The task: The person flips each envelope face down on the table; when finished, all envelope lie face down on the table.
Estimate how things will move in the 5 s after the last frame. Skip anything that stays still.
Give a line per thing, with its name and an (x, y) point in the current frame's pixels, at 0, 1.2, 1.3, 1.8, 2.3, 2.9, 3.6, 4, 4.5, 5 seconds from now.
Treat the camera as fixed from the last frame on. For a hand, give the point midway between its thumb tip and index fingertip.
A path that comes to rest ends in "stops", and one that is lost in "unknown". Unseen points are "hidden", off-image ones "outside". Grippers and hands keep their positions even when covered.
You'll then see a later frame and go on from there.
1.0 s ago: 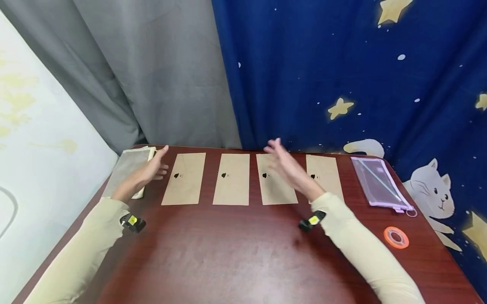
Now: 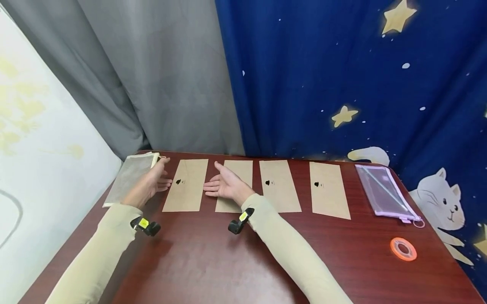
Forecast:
brown envelope with heart seal: (187, 185) (185, 180) (186, 180) (183, 180) (187, 175) (184, 169) (191, 172) stops
left hand: (161, 166) (167, 177) (167, 175) (168, 169) (170, 163) (172, 163) (178, 171) (181, 176) (174, 175) (169, 174)
right hand: (208, 171) (198, 181) (198, 182) (197, 184) (173, 184) (171, 180) (184, 172) (184, 171) (192, 170) (198, 171)

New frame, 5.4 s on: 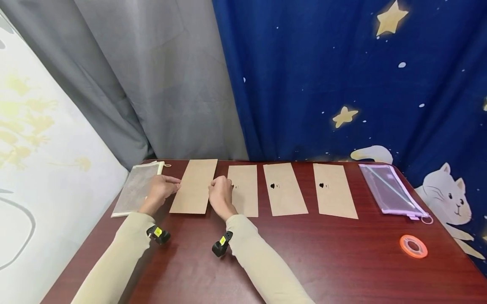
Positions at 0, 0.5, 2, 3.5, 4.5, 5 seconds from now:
brown envelope with heart seal: (242, 190) (242, 190) (242, 190) (240, 185) (238, 182) (239, 177)
left hand: (175, 184) (175, 186) (213, 180) (219, 183) (218, 172) (221, 169)
right hand: (207, 188) (209, 189) (250, 178) (251, 181) (248, 179) (224, 183)

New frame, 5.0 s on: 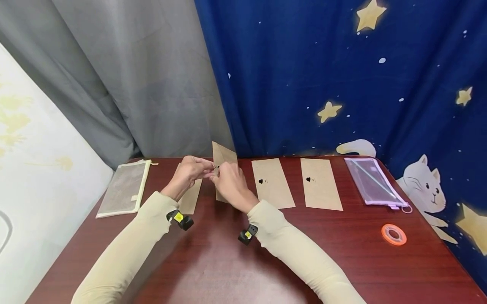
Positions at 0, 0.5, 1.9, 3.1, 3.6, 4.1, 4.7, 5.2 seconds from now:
brown envelope with heart seal: (225, 174) (221, 169) (225, 164) (226, 176) (227, 184) stops
left hand: (209, 167) (211, 162) (210, 168) (206, 174) (208, 181) (208, 184) (213, 178) (241, 176)
right hand: (211, 180) (214, 175) (228, 161) (236, 173) (241, 182) (240, 182) (241, 181) (275, 171)

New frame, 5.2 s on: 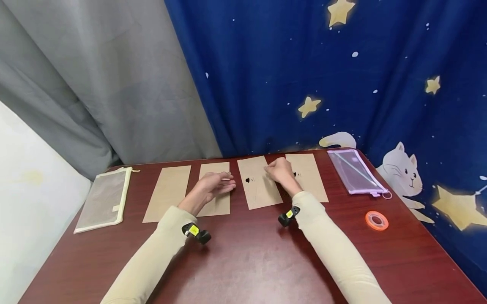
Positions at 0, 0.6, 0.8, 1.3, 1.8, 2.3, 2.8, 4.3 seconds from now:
brown envelope with heart seal: (259, 182) (259, 182) (259, 182) (257, 180) (255, 177) (255, 174) (256, 172) (253, 163)
left hand: (226, 176) (232, 174) (233, 174) (234, 173) (233, 173) (235, 169) (237, 165) (239, 166)
right hand: (260, 169) (273, 173) (272, 173) (268, 176) (266, 173) (266, 175) (262, 168) (249, 167)

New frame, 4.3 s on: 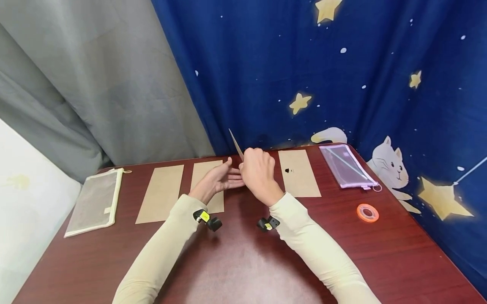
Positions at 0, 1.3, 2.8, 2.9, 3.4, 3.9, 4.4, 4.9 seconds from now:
brown envelope with heart seal: (245, 160) (252, 161) (253, 182) stops
brown envelope with heart seal: (298, 173) (298, 173) (298, 173) (298, 173) (299, 173) (301, 173) (302, 161) (301, 160)
left hand: (231, 164) (230, 168) (233, 180) (232, 178) (241, 175) (257, 177) (268, 172) (281, 169)
right hand: (241, 165) (260, 153) (267, 176) (271, 173) (277, 178) (277, 176) (294, 160) (306, 153)

